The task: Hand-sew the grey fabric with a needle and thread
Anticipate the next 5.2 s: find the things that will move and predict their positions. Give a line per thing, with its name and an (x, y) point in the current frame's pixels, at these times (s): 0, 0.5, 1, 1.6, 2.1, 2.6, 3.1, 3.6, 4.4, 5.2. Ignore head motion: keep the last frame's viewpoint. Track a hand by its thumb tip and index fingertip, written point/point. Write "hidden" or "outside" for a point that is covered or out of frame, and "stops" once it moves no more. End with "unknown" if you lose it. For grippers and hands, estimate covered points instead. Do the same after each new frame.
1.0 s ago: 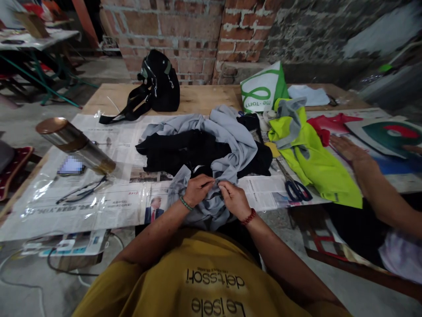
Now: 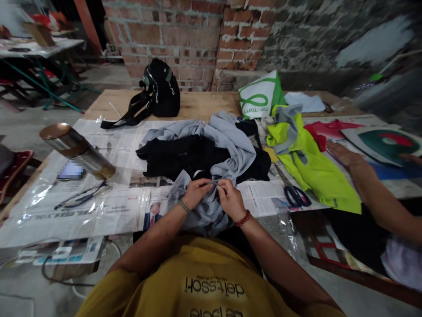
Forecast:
grey fabric: (210, 206) (217, 201) (217, 205) (216, 208) (216, 206) (218, 207) (216, 205) (215, 202) (218, 198) (217, 197)
sewing needle with thread: (215, 182) (220, 175) (221, 184) (217, 185) (220, 181) (218, 184) (217, 180) (218, 177) (227, 155) (262, 101)
left hand: (213, 185)/(213, 183) (212, 184)/(215, 182) (214, 186)/(216, 185) (217, 189)/(218, 187) (216, 188)/(218, 187) (217, 190)/(219, 189) (217, 188)/(217, 187) (216, 186)/(215, 186) stops
right hand: (219, 187)/(216, 184) (230, 175)/(221, 171) (229, 185)/(224, 182) (219, 182)/(217, 186) (222, 182)/(221, 178) (221, 183)/(216, 182) (218, 179)/(217, 181) (219, 172)/(221, 174) (222, 154)/(224, 154) (258, 96)/(260, 97)

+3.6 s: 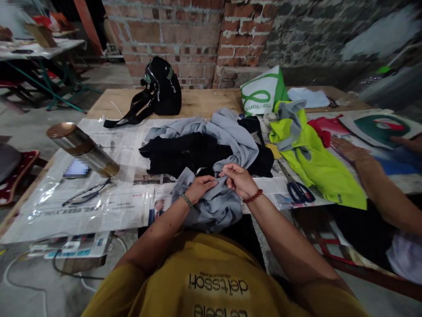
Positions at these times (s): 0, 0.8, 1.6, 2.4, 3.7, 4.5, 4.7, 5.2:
sewing needle with thread: (221, 173) (230, 151) (265, 96) (278, 80) (220, 180) (220, 176) stops
right hand: (222, 168)/(224, 170) (225, 151)/(227, 150) (261, 91)/(263, 92) (269, 84)/(271, 83) (227, 181)/(222, 186) (220, 180)/(216, 174) (215, 175)/(219, 175) (215, 174)/(219, 179)

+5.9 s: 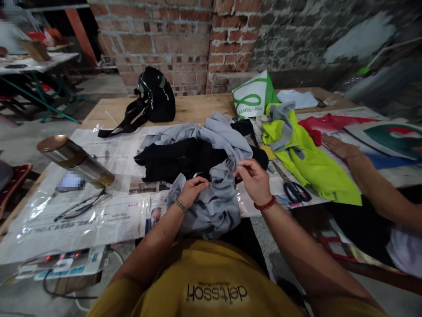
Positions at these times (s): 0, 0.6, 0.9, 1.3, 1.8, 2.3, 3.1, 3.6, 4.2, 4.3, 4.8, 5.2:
grey fabric: (218, 195) (208, 209) (208, 208) (212, 207) (215, 199) (219, 197) (222, 197) (221, 198) (222, 198) (222, 197) (221, 197) (213, 201)
sewing needle with thread: (236, 166) (212, 186) (213, 185) (218, 185) (229, 183) (250, 173) (319, 181) (343, 183) (380, 191) (391, 194) (372, 184) (228, 204)
left hand: (209, 184)/(208, 184) (212, 186)/(210, 185) (213, 186)/(210, 185) (212, 185)/(209, 185) (209, 182)/(206, 182) (211, 186)/(208, 184) (211, 187)/(208, 185) (213, 188)/(210, 186) (214, 188)/(210, 186) (214, 188)/(211, 187) (206, 193)/(206, 191) (205, 189)/(203, 189)
right hand: (236, 169)/(232, 167) (215, 188)/(213, 187) (215, 185)/(214, 186) (221, 185)/(220, 188) (229, 185)/(229, 188) (254, 172)/(253, 175) (320, 177)/(319, 181) (339, 181)/(345, 184) (374, 188)/(376, 191) (381, 189)/(384, 192) (359, 187)/(360, 189) (232, 205)/(229, 205)

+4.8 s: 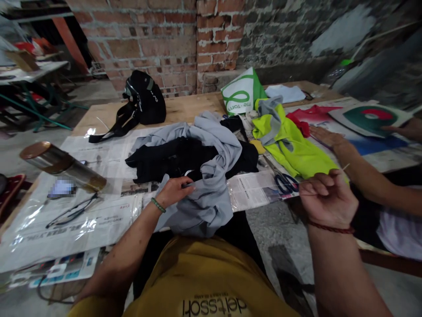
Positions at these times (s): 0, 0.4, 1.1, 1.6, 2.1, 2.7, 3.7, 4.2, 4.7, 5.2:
grey fabric: (210, 192) (202, 197) (189, 208) (189, 208) (190, 208) (200, 203) (199, 204) (199, 204) (199, 203) (200, 198)
sewing needle with thread: (345, 167) (215, 198) (194, 191) (194, 187) (195, 185) (195, 175) (197, 177) (194, 180) (195, 177) (201, 161)
right hand: (334, 172)/(335, 174) (218, 198)/(216, 200) (196, 192)/(195, 195) (193, 189)/(195, 194) (196, 187)/(198, 184) (203, 170)/(196, 163) (197, 179)/(194, 172) (197, 177)/(195, 170) (197, 173)/(195, 176) (198, 158)/(201, 160)

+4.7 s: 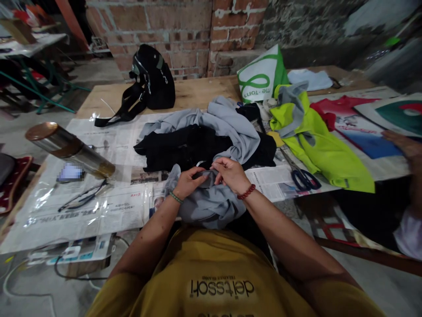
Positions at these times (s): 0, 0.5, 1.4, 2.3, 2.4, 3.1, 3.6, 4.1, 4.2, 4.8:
grey fabric: (214, 196) (215, 191) (217, 188) (217, 187) (217, 187) (214, 191) stops
sewing needle with thread: (210, 168) (219, 152) (270, 90) (295, 68) (301, 58) (203, 169) (204, 170) (203, 170) (202, 171) (202, 166)
right hand: (213, 164)/(211, 167) (216, 148)/(219, 151) (272, 88)/(270, 88) (300, 60)/(298, 56) (288, 70)/(288, 63) (210, 167)/(203, 171) (209, 169)/(203, 174) (207, 169)/(202, 173) (207, 169)/(203, 173) (201, 165)/(203, 163)

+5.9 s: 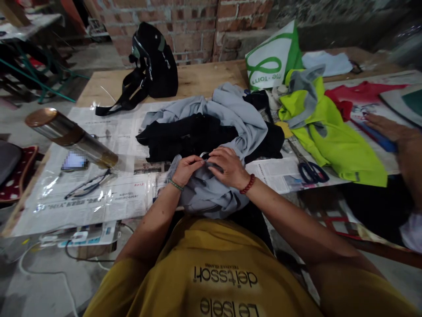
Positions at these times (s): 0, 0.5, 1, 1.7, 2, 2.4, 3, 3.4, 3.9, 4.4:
grey fabric: (214, 191) (212, 189) (219, 181) (221, 180) (222, 180) (224, 181) (226, 182) (235, 182) (229, 188) (223, 190)
sewing needle with thread: (206, 162) (204, 160) (235, 134) (348, 131) (388, 135) (308, 153) (241, 149) (250, 162) (240, 173) (231, 173)
left hand: (204, 162)/(203, 163) (204, 163)/(204, 163) (204, 162)/(203, 164) (204, 164)/(203, 164) (204, 164)/(203, 164) (205, 166)/(204, 165) (220, 167)/(218, 163) (229, 173)/(228, 171) stops
right hand: (209, 166)/(206, 163) (207, 162)/(204, 163) (233, 132)/(230, 136) (343, 132)/(348, 132) (379, 136)/(381, 136) (309, 151)/(307, 150) (241, 152)/(237, 154) (251, 162)/(246, 164) (244, 177)/(238, 174) (234, 178)/(229, 180)

